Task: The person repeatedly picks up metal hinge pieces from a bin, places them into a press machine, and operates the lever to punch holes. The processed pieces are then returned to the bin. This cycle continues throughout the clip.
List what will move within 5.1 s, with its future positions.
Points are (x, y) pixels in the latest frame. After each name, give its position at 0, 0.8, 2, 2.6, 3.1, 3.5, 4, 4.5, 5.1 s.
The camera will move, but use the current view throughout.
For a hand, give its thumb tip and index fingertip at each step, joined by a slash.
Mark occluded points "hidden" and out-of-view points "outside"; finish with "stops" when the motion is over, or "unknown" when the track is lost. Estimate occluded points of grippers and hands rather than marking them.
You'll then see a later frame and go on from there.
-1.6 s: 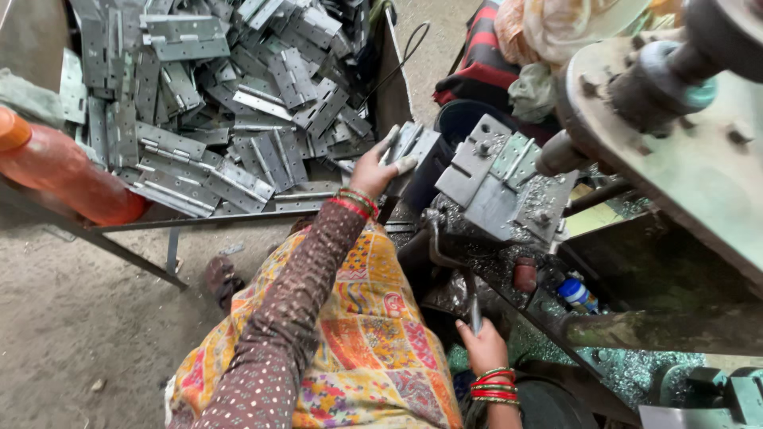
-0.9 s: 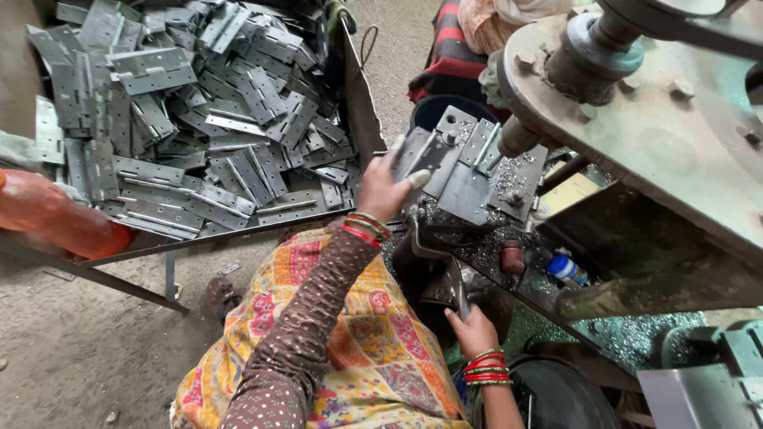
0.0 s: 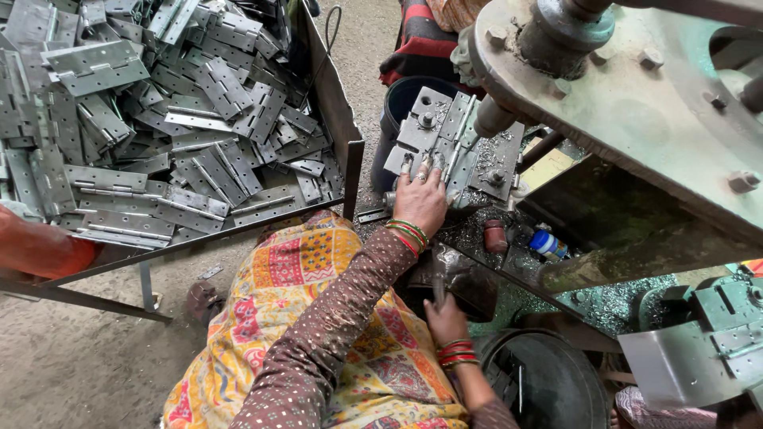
metal press lever handle: (439, 290) (445, 290) (436, 290) (435, 291) (454, 283) (453, 286) (455, 283) (452, 286) (449, 296)
steel hinge: (448, 170) (463, 153) (463, 147) (465, 135) (459, 157) (449, 202) (421, 168) (453, 171) (455, 177)
left hand: (439, 196)/(436, 183) (445, 183)/(441, 173) (452, 173)/(449, 167) (454, 160)/(450, 160) (449, 195)/(445, 192) (457, 207)/(455, 197) (435, 174)/(433, 147) (448, 197)/(445, 183) (453, 196)/(442, 186)
right hand: (426, 298)/(440, 301) (430, 302)/(445, 307) (429, 302)/(443, 303) (427, 303)/(440, 305) (442, 298)/(458, 302) (441, 298)/(454, 301) (441, 300)/(456, 306) (440, 301)/(453, 299) (438, 306)/(454, 311)

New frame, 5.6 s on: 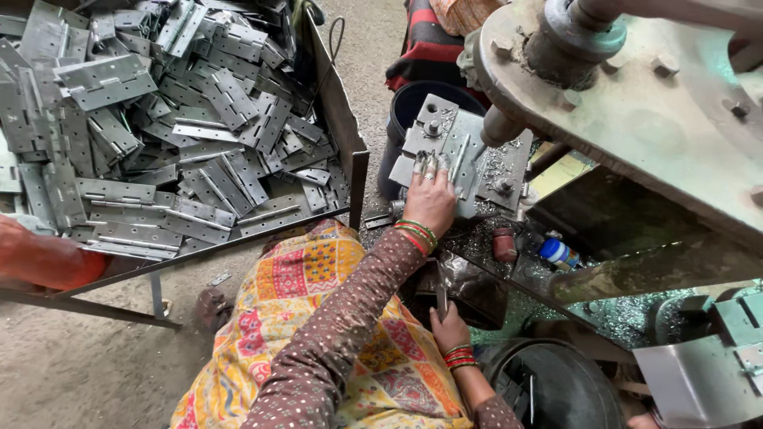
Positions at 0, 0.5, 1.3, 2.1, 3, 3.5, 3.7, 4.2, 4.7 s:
metal press lever handle: (441, 298) (440, 296) (441, 297) (476, 285) (464, 286) (457, 291) stops
steel hinge: (459, 161) (464, 145) (460, 132) (470, 135) stops
steel hinge: (236, 184) (236, 184) (236, 184) (219, 172) (238, 174) (333, 164) (322, 183) (331, 211) (298, 161)
left hand: (448, 191)/(443, 185) (451, 182)/(448, 174) (435, 185)/(443, 173) (243, 187)/(232, 179) (236, 189)/(215, 185) (356, 183)/(356, 169) (331, 193)/(319, 178) (315, 215)/(303, 212) (303, 174)/(291, 176)
right hand: (435, 308)/(446, 306) (428, 307)/(440, 309) (433, 311)/(443, 302) (461, 308)/(470, 318) (448, 304)/(463, 315) (444, 307)/(460, 319) stops

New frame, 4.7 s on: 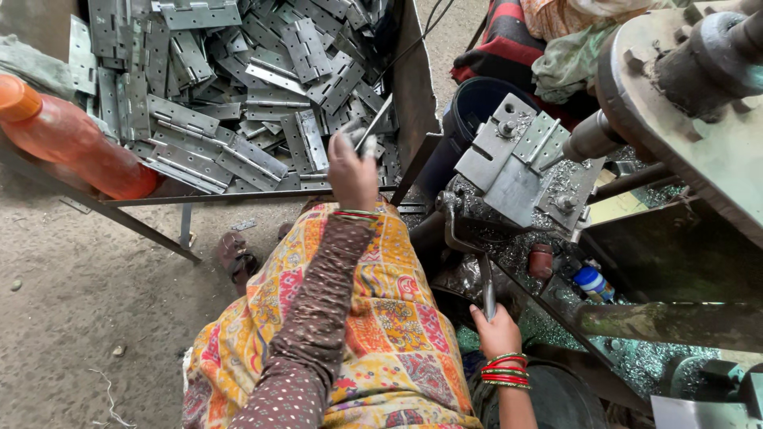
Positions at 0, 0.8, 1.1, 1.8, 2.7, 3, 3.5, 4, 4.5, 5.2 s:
metal press lever handle: (489, 293) (487, 293) (487, 292) (489, 290) (467, 298) (487, 294) (470, 301) (467, 297) (468, 293) (491, 291)
steel hinge: (370, 129) (431, 139) (440, 126) (512, 202) (529, 181) (530, 173) (533, 171) (547, 155) (553, 140) (544, 211)
left hand: (370, 143)/(358, 142) (448, 154)/(442, 155) (443, 152)/(436, 160) (505, 238)/(506, 231) (500, 207)/(501, 193) (509, 202)/(503, 194) (511, 203)/(507, 191) (515, 189)/(512, 184) (523, 167)/(520, 162) (509, 232)/(517, 220)
right hand: (473, 305)/(484, 320) (474, 302)/(484, 314) (473, 304)/(484, 318) (474, 304)/(484, 315) (452, 304)/(463, 311) (471, 310)/(485, 321) (457, 312)/(470, 313) (453, 305)/(462, 312) (459, 304)/(473, 306) (475, 305)/(490, 311)

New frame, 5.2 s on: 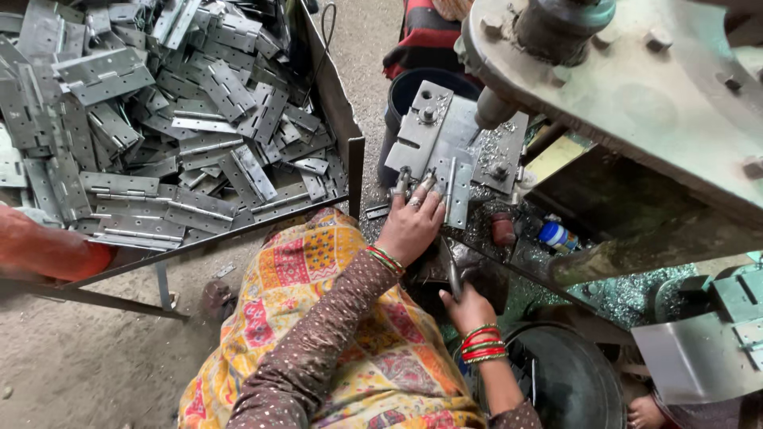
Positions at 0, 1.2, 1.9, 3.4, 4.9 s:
metal press lever handle: (454, 276) (453, 283) (454, 279) (445, 284) (439, 281)
steel hinge: (448, 191) (450, 185) (452, 167) (459, 136) (459, 121)
left hand: (438, 218)/(442, 204) (447, 211)/(438, 198) (445, 199)/(437, 190) (447, 169)/(444, 168) (440, 183)/(438, 183)
right hand: (441, 294)/(459, 295) (441, 298)/(456, 295) (441, 300)/(456, 306) (431, 297)/(447, 304) (431, 297)/(446, 287)

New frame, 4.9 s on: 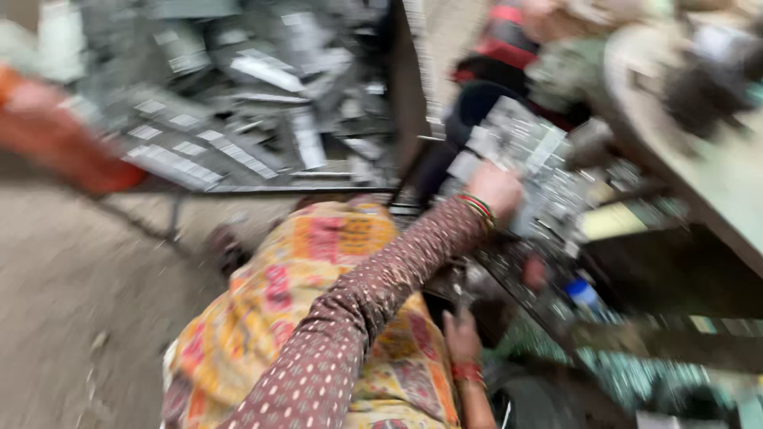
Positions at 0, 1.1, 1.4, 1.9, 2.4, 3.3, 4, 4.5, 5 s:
metal press lever handle: (459, 298) (492, 300) (487, 302) (481, 307) (454, 310) (474, 309) (480, 305) (470, 309) (493, 300)
steel hinge: (303, 141) (317, 135) (437, 158) (515, 213) (522, 199) (529, 187) (542, 164) (545, 160) (528, 235)
left hand: (503, 205)/(500, 204) (317, 138)/(297, 131) (424, 153)/(422, 125) (506, 248)/(500, 221) (507, 219)/(499, 212) (510, 208)/(506, 205) (515, 194)/(511, 193) (521, 183)/(514, 187) (511, 251)/(517, 239)
right hand: (448, 311)/(464, 306) (476, 312)/(487, 328) (472, 311)/(484, 329) (464, 315)/(477, 326) (442, 317)/(452, 321) (461, 319)/(477, 328) (464, 320)/(478, 331) (458, 316)/(471, 320) (494, 309)/(507, 309)

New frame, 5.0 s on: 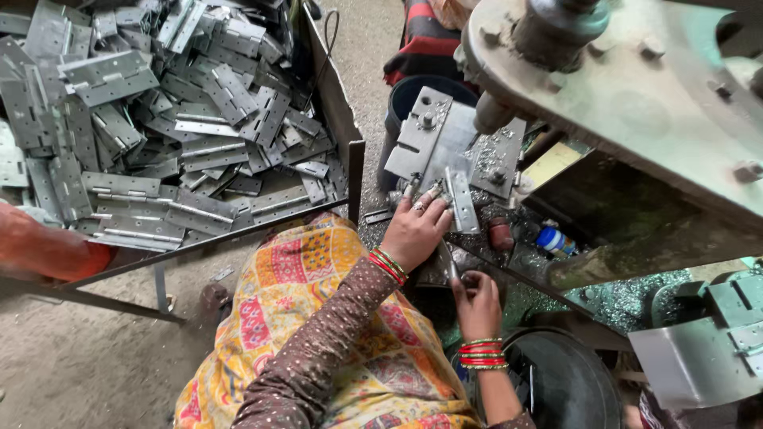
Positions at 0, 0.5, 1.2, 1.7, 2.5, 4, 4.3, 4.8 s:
metal press lever handle: (454, 272) (457, 277) (451, 277) (450, 287) (448, 285) (467, 270) (488, 276) (478, 271)
steel hinge: (454, 200) (418, 163) (449, 168) (450, 168) (456, 138) (460, 120) stops
left hand: (445, 220)/(446, 208) (447, 185)/(449, 168) (445, 190)/(439, 178) (445, 189)/(439, 176) (449, 173)/(447, 170) (281, 170)/(274, 144) (281, 152)/(282, 135) (256, 154)/(255, 139)
right hand: (456, 279)/(471, 275) (454, 281)/(471, 275) (442, 293)/(461, 293) (442, 299)/(459, 295) (439, 296)/(458, 296) (451, 288)/(471, 292) (474, 294)/(488, 295) (463, 289)/(480, 294)

